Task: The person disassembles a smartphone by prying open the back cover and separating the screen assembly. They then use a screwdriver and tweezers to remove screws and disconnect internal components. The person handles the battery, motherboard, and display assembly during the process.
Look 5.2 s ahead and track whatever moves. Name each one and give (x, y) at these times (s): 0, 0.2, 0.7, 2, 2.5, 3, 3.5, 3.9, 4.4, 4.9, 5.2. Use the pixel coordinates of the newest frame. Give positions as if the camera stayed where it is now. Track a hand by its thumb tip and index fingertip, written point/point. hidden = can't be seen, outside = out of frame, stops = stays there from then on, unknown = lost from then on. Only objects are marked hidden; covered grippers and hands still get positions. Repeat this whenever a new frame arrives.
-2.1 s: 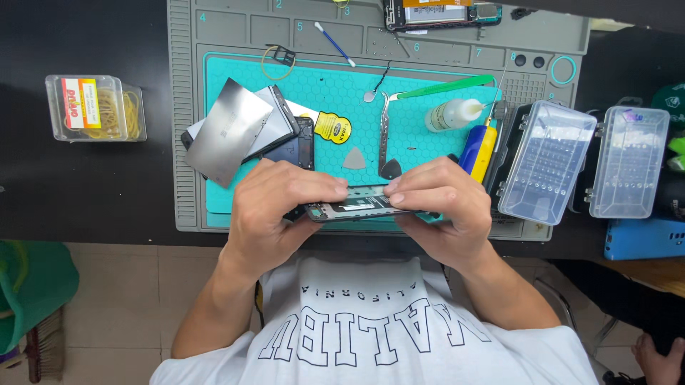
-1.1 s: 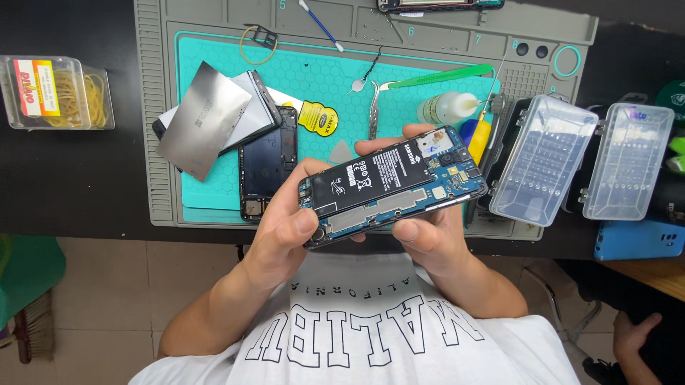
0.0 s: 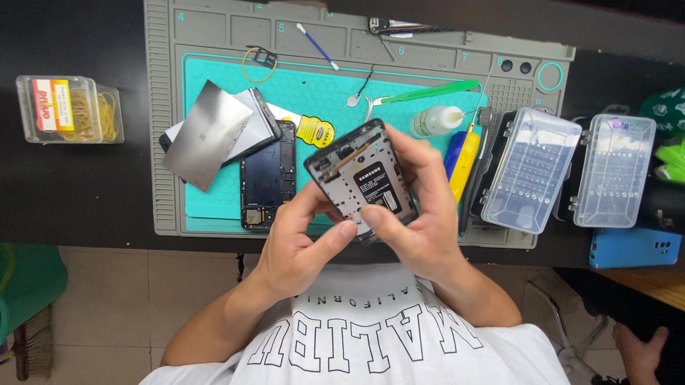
Samsung phone chassis with battery and motherboard: (362, 182) (356, 182) (333, 208) (329, 240) (321, 225) (226, 256) (247, 233) (361, 151) (348, 160) (361, 159) (372, 143)
thin silver metal sheet: (208, 135) (208, 135) (208, 135) (208, 135) (208, 135) (208, 135) (208, 135) (208, 135) (206, 121) (180, 118) (180, 118)
display assembly with white backing: (236, 129) (236, 129) (236, 129) (236, 129) (236, 129) (236, 129) (236, 129) (236, 129) (238, 119) (214, 98) (214, 98)
black adhesive tape strip: (352, 156) (354, 132) (330, 143) hidden (356, 175) (200, 93) (146, 55) stops
left hand: (353, 228)/(354, 205) (334, 220)/(345, 197) (281, 228)/(306, 150) (302, 207)/(341, 179) (276, 196)/(327, 159) (168, 251)/(218, 190) (193, 231)/(233, 168) (245, 190)/(226, 142) (247, 148)/(225, 108) (288, 213)/(230, 158) (284, 224)/(246, 175)
right hand: (367, 213)/(391, 140) (385, 204)/(379, 165) (360, 220)/(349, 179) (311, 180)/(303, 201) (344, 165)/(341, 165) (243, 138)/(231, 95) (317, 232)/(322, 222) (364, 202)/(356, 168) (353, 211)/(345, 174) (358, 210)/(357, 175) (370, 194)/(371, 159)

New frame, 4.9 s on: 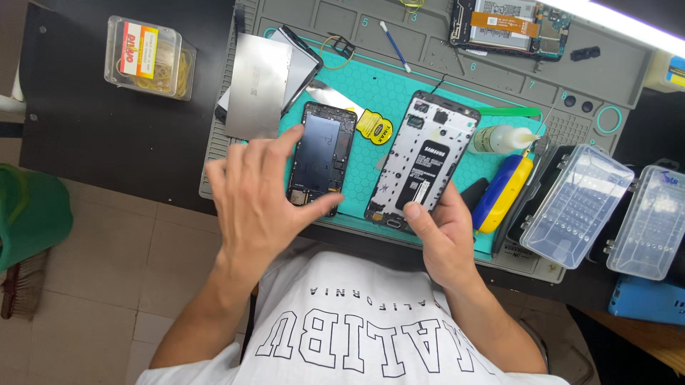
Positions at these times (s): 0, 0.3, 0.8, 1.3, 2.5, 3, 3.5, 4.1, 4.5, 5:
Samsung phone chassis with battery and motherboard: (422, 164) (436, 151) (444, 143) (447, 159) (393, 180) (402, 187) (460, 189) (456, 192) (406, 224) (403, 222)
black phone back cover: (321, 158) (331, 161) (345, 176) (373, 142) (347, 164) (342, 168) (329, 156) (337, 161) (338, 139) (346, 137)
thin silver metal sheet: (258, 87) (258, 87) (258, 87) (258, 87) (258, 87) (258, 87) (258, 87) (258, 87) (251, 73) (255, 77)
left hand: (344, 201)/(300, 137) (330, 212)/(311, 157) (314, 216)/(289, 163) (350, 172)/(335, 94) (347, 149)/(400, 144) (361, 181)/(378, 145) (307, 129)/(363, 121) (313, 141)/(338, 129) (338, 130)/(326, 77) (371, 192)/(375, 176)
right hand: (412, 212)/(412, 178) (426, 199)/(428, 165) (431, 191)/(430, 155) (424, 202)/(422, 176) (391, 214)/(388, 207) (396, 215)/(398, 210) (435, 220)/(441, 202) (427, 218)/(435, 205) (458, 196)/(426, 197) (409, 253)/(395, 220)

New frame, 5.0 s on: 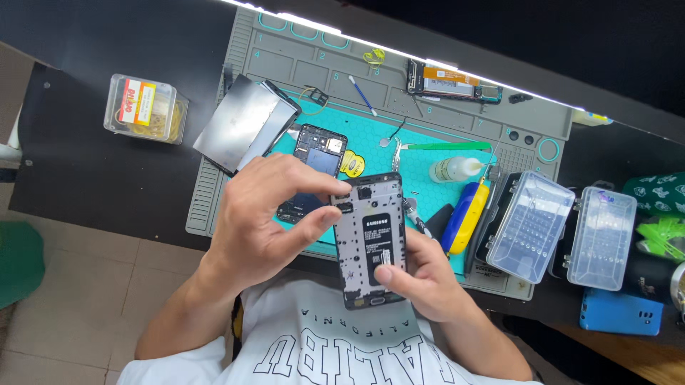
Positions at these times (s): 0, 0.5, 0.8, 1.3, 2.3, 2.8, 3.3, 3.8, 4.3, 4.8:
Samsung phone chassis with battery and motherboard: (370, 241) (370, 240) (369, 250) (370, 236) (369, 256) (369, 262) (368, 241) (366, 242) (383, 181) (380, 183)
left hand: (336, 212)/(341, 199) (339, 192)/(334, 193) (325, 186)/(323, 199) (344, 208)/(339, 205) (310, 208)/(323, 210) (312, 224)/(317, 219) (321, 205)/(316, 204) (313, 198)/(318, 207) (360, 232)/(355, 182) (345, 228)/(336, 180)
right hand: (380, 271)/(367, 243) (372, 270)/(385, 273) (377, 277)/(363, 250) (364, 262)/(363, 251) (405, 269)/(402, 278) (403, 273)/(402, 285) (390, 269)/(405, 266) (387, 258)/(397, 257) (394, 204)/(386, 202) (414, 213)/(389, 207)

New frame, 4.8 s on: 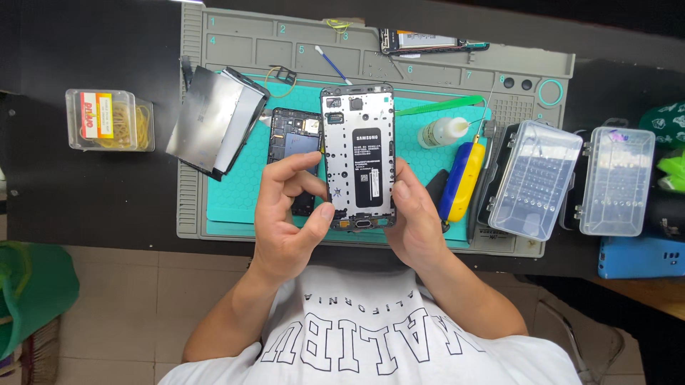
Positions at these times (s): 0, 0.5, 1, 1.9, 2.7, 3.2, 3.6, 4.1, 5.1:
Samsung phone chassis with battery and motherboard: (359, 157) (380, 170) (360, 179) (355, 191) (332, 170) (337, 175) (339, 177) (321, 179) (341, 188)
left hand: (329, 211)/(312, 162) (357, 193)/(367, 175) (335, 200)/(348, 213) (325, 217)/(328, 187) (347, 217)/(323, 203) (323, 255)/(324, 238) (330, 250)/(331, 231) (326, 229)/(323, 213) (301, 213)/(316, 215)
right hand: (399, 185)/(373, 181) (370, 225)/(385, 180) (370, 205)/(392, 182) (360, 226)/(394, 171) (331, 246)/(354, 180) (404, 200)/(335, 202) (405, 207)/(341, 205) (327, 250)/(354, 213) (342, 269)/(392, 228)

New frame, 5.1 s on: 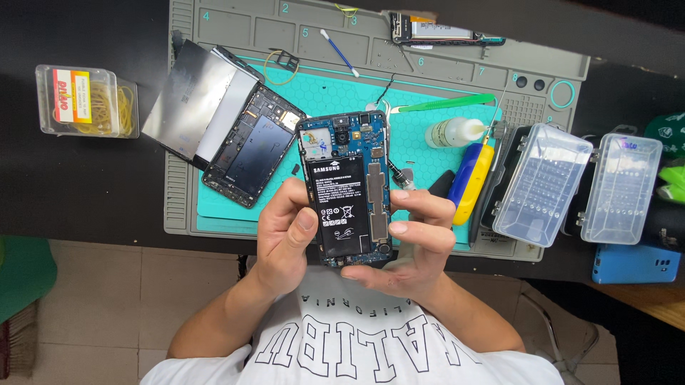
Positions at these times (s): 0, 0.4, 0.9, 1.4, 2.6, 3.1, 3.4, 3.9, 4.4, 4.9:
Samsung phone chassis with battery and motherboard: (346, 189) (344, 189) (347, 192) (316, 183) (323, 202) (317, 188) (316, 179) (316, 183) (335, 195) (341, 197)
left hand: (302, 214)/(318, 216) (304, 208)/(319, 214) (308, 206)/(331, 208) (273, 201)/(331, 163) (282, 193)/(338, 144) (268, 170)/(325, 123) (260, 156)/(310, 103) (280, 202)/(293, 112) (277, 173)/(336, 111) (287, 171)/(349, 112)
right hand: (343, 275)/(400, 235) (343, 283)/(399, 228) (348, 292)/(406, 232) (335, 281)/(384, 242) (392, 198)/(408, 190) (386, 206)/(401, 189) (387, 208)/(400, 191) (364, 263)/(386, 222) (363, 290)/(405, 263) (362, 293)/(403, 268)

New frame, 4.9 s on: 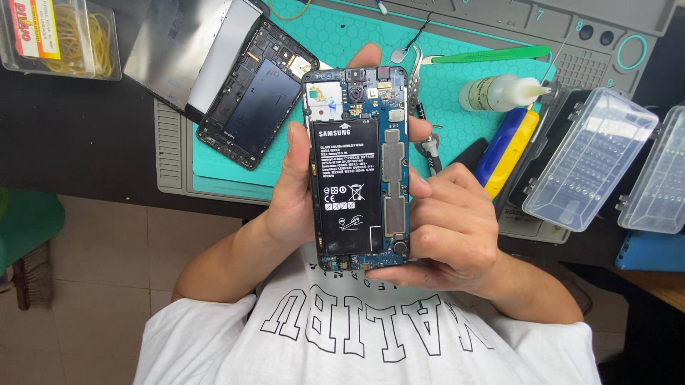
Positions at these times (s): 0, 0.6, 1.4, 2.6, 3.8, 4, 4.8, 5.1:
Samsung phone chassis with battery and motherboard: (356, 169) (360, 170) (362, 171) (364, 176) (344, 163) (340, 161) (344, 162) (347, 171)
left hand: (293, 135)/(372, 61) (297, 136)/(378, 64) (300, 146)/(386, 87) (308, 159)/(395, 103) (303, 139)/(352, 83) (305, 139)/(346, 78) (297, 132)/(357, 82) (292, 144)/(372, 87)
right hand: (374, 280)/(422, 254) (368, 277)/(409, 254) (360, 257)/(382, 239) (365, 256)/(401, 241) (351, 242)/(370, 227) (346, 239)/(364, 226) (361, 248)/(364, 235) (381, 233)/(375, 216)

